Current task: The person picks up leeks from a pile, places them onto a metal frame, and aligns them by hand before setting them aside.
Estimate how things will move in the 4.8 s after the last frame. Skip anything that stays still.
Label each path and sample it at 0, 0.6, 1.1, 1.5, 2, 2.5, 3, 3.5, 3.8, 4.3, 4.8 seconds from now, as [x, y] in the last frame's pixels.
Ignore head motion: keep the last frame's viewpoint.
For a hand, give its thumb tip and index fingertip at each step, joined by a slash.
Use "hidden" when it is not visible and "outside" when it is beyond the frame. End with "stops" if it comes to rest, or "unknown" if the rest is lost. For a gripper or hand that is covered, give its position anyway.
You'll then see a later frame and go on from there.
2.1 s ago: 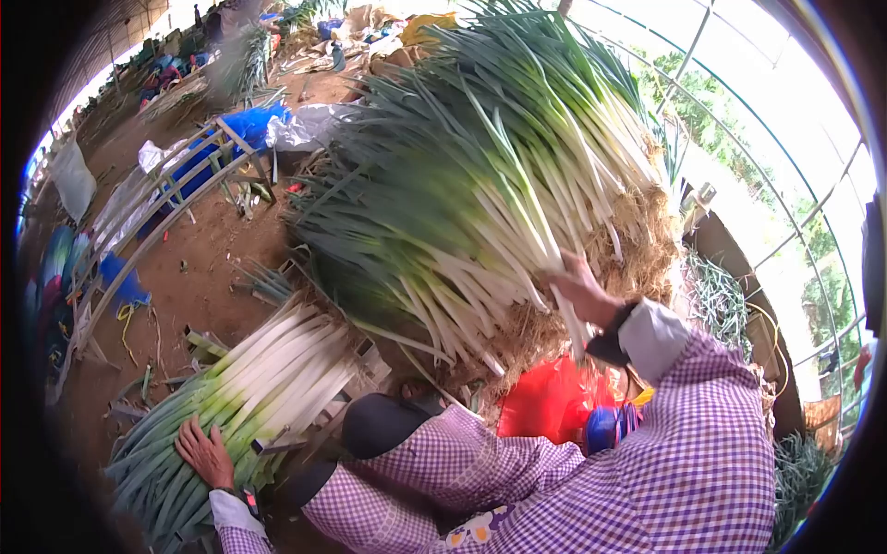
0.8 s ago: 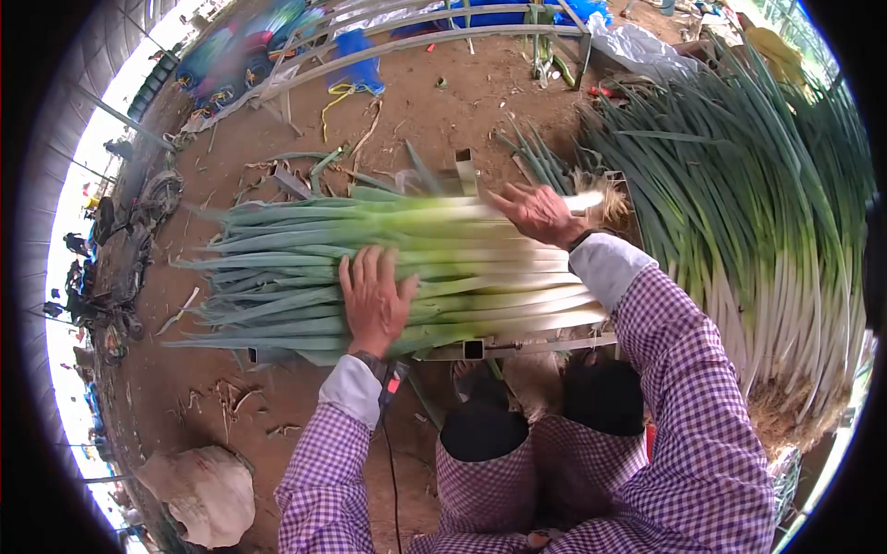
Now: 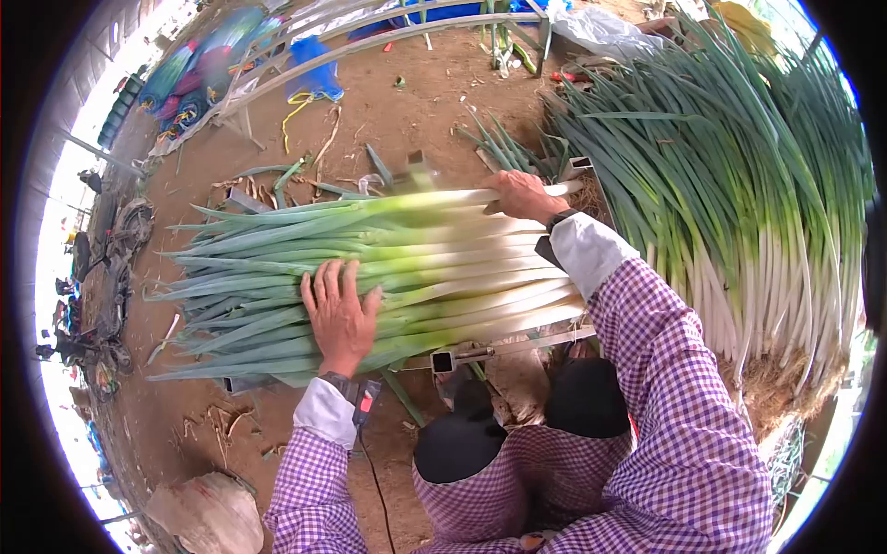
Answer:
pair of leeks: [402, 208] [404, 211] [408, 212] [404, 210] [383, 208] [390, 192] stops
pair of leeks: hidden hidden hidden hidden [803, 208] [803, 208] [803, 208] [808, 224] [803, 233] [796, 228] [793, 217]
right hand: [485, 215]/[480, 193] [453, 207]/[456, 200] [485, 200]/[476, 192] [483, 196]/[479, 194] [474, 202]/[476, 200] [748, 249]/[749, 232] [830, 299]/[836, 286] [830, 302]/[832, 297] [815, 312]/[817, 305] [799, 307]/[808, 300] [802, 341]/[799, 338]

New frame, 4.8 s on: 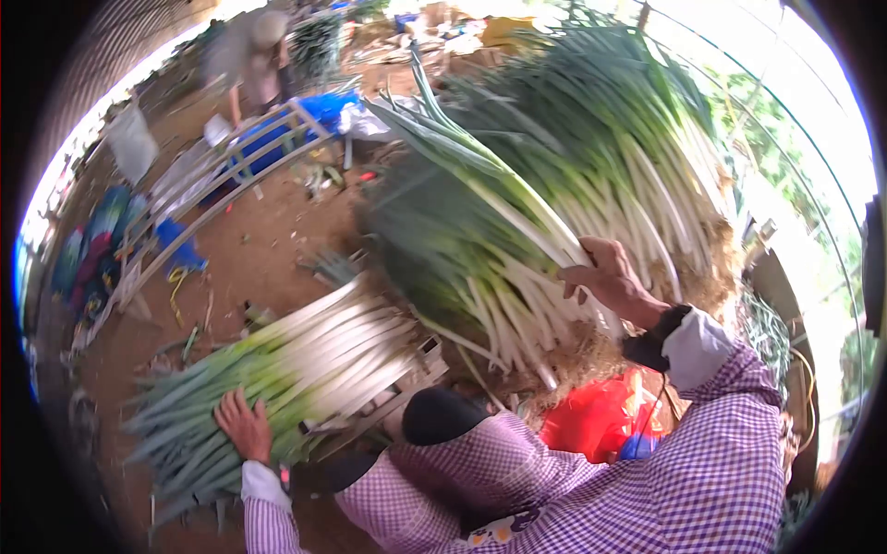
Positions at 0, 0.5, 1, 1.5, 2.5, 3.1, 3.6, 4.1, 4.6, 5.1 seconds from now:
pair of leeks: [503, 191] [223, 267] [245, 362] [254, 354] [265, 346] [272, 332] stops
thick single leek: hidden hidden hidden hidden hidden hidden hidden [642, 169] [640, 160] [617, 155]
left hand: [257, 404]/[237, 390] [257, 404]/[235, 391] [258, 403]/[235, 390] [258, 403]/[235, 388] [242, 374]/[226, 363] [239, 375]/[225, 358] [246, 377]/[228, 357] stops
right hand: [563, 272]/[567, 271] [288, 327]/[288, 312] [287, 333]/[276, 331] [329, 313]/[318, 306] [326, 319]/[325, 307] [337, 343]/[320, 305] [341, 346]/[327, 309] [656, 200]/[662, 187] [670, 220]/[673, 209] [637, 234]/[630, 233]

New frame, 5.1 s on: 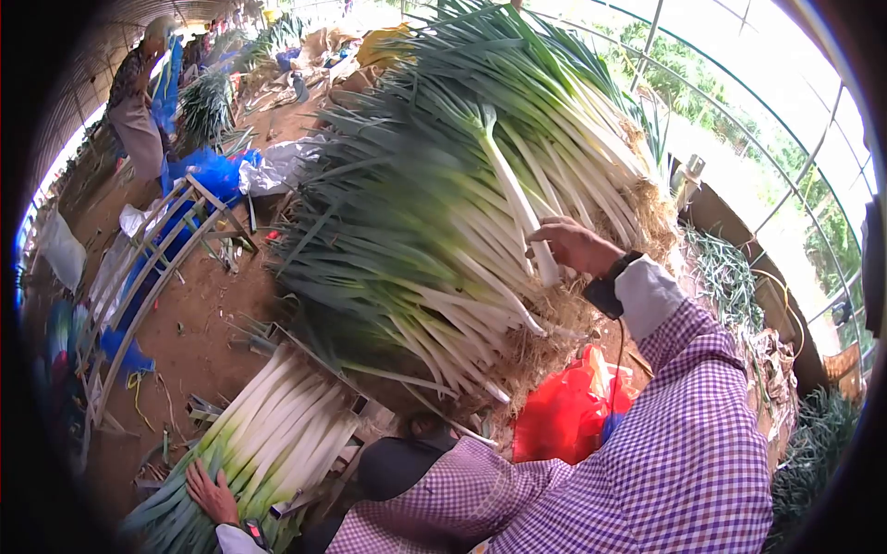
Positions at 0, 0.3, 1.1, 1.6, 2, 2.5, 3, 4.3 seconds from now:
thick single leek: [495, 152] [473, 156] [140, 388] [184, 492] [191, 494] [182, 508] [203, 488] [194, 514]
right hand: [539, 232]/[531, 232] [493, 204]/[488, 200] [222, 451]/[202, 385] [218, 443]/[201, 437] [229, 443]/[217, 430] [226, 441]/[212, 430] [252, 439]/[242, 427] [253, 473]/[246, 466]

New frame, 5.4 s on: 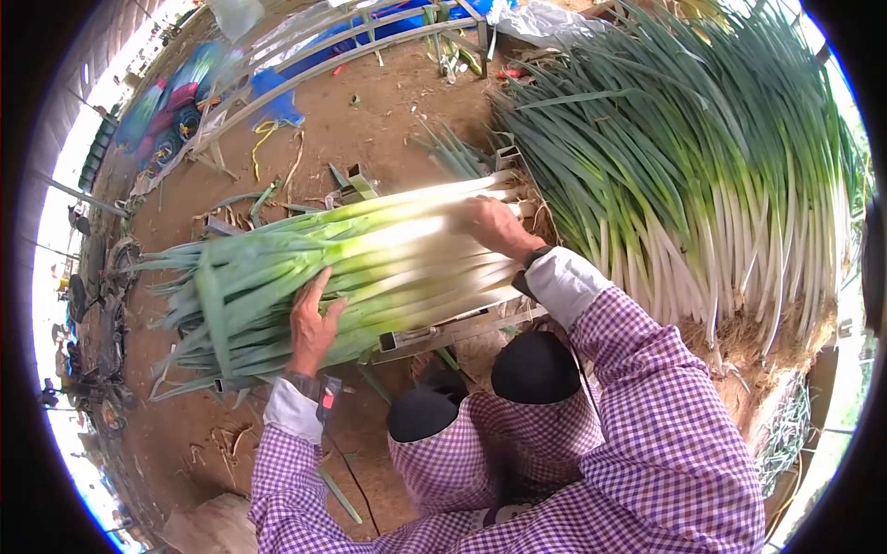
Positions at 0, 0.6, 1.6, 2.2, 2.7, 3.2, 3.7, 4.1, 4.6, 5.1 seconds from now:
thick single leek: [353, 247] [308, 261] [320, 261] [320, 261] hidden hidden hidden hidden hidden hidden
slender single leek: hidden hidden hidden hidden hidden hidden [797, 195] [791, 196] [782, 219] [724, 208]
left hand: [342, 300]/[323, 269] [299, 259]/[279, 232] [235, 266]/[219, 252] [318, 252]/[300, 220] [325, 257]/[310, 230] [320, 256]/[308, 229] [323, 257]/[310, 229] [320, 257]/[307, 230] [318, 256]/[306, 230] [329, 257]/[310, 231]
right hand: [450, 231]/[444, 217] [454, 235]/[448, 217] [434, 231]/[430, 193] [433, 231]/[430, 194] [439, 232]/[428, 197] [619, 231]/[626, 204] [781, 274]/[786, 274] [768, 264]/[772, 273] [735, 281]/[736, 276] [701, 355]/[701, 320]

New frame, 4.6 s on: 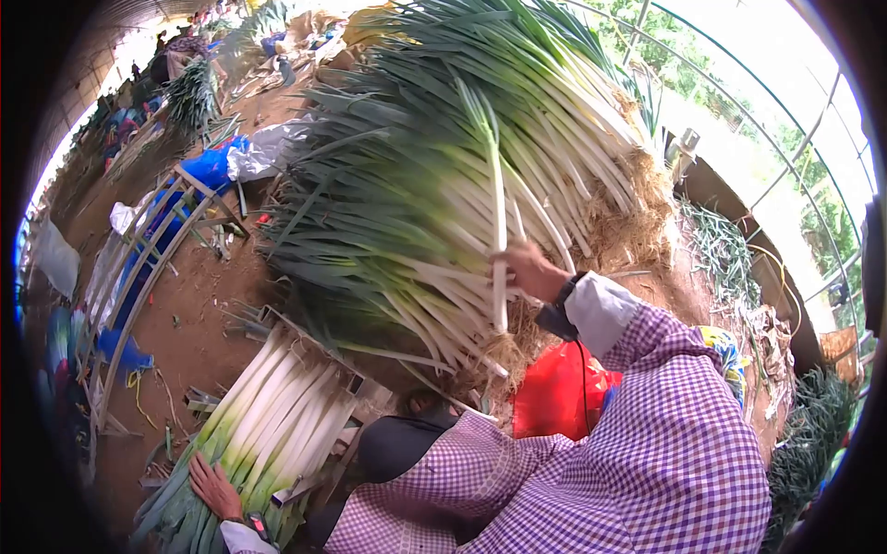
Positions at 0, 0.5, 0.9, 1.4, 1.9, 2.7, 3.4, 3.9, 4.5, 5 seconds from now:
slender single leek: [495, 163] [351, 264] [128, 416] [186, 454] [204, 425] [214, 417] [219, 410] stops
right hand: [494, 254]/[498, 246] [452, 370]/[441, 339] [211, 453]/[204, 421] [213, 410]/[202, 407] [232, 394]/[221, 388] [241, 385]/[235, 374] [552, 253]/[565, 235] [554, 267]/[565, 268] [556, 223]/[562, 212] [558, 212]/[575, 204]

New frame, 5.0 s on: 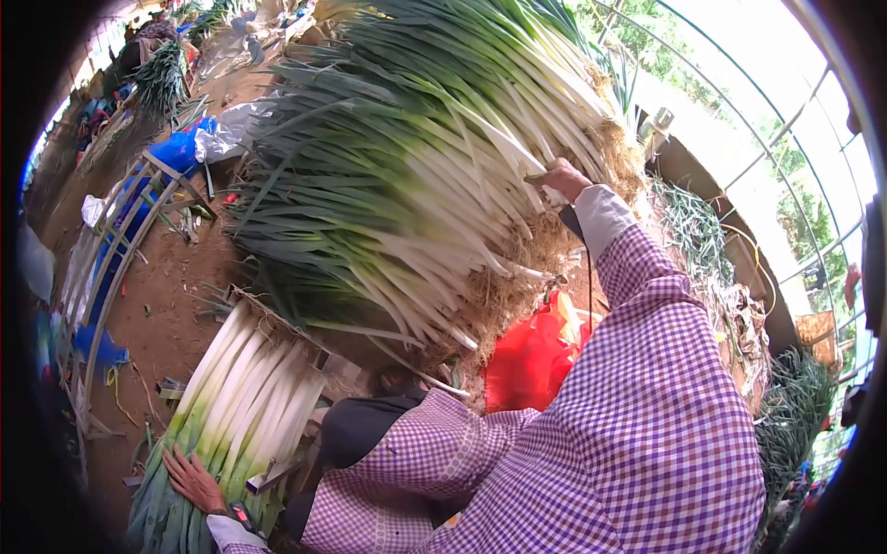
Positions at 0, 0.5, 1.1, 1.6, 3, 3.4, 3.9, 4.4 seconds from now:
small bunch of leeks: [474, 118] [450, 110] [433, 104] [464, 202] [154, 399] [148, 448] [176, 431] [181, 419]
left hand: [189, 458]/[171, 445] [189, 459]/[171, 446] [189, 457]/[171, 447] [190, 441]/[169, 430] [88, 442]/[87, 409] [125, 505]/[129, 492] [179, 463]/[148, 452] [178, 459]/[157, 446]
right hand: [525, 181]/[544, 174] [484, 171]/[504, 166] [474, 171]/[486, 164] [491, 327]/[488, 326] [394, 376]/[373, 350] [204, 364]/[190, 365] [227, 358]/[219, 358] [233, 373]/[224, 371]

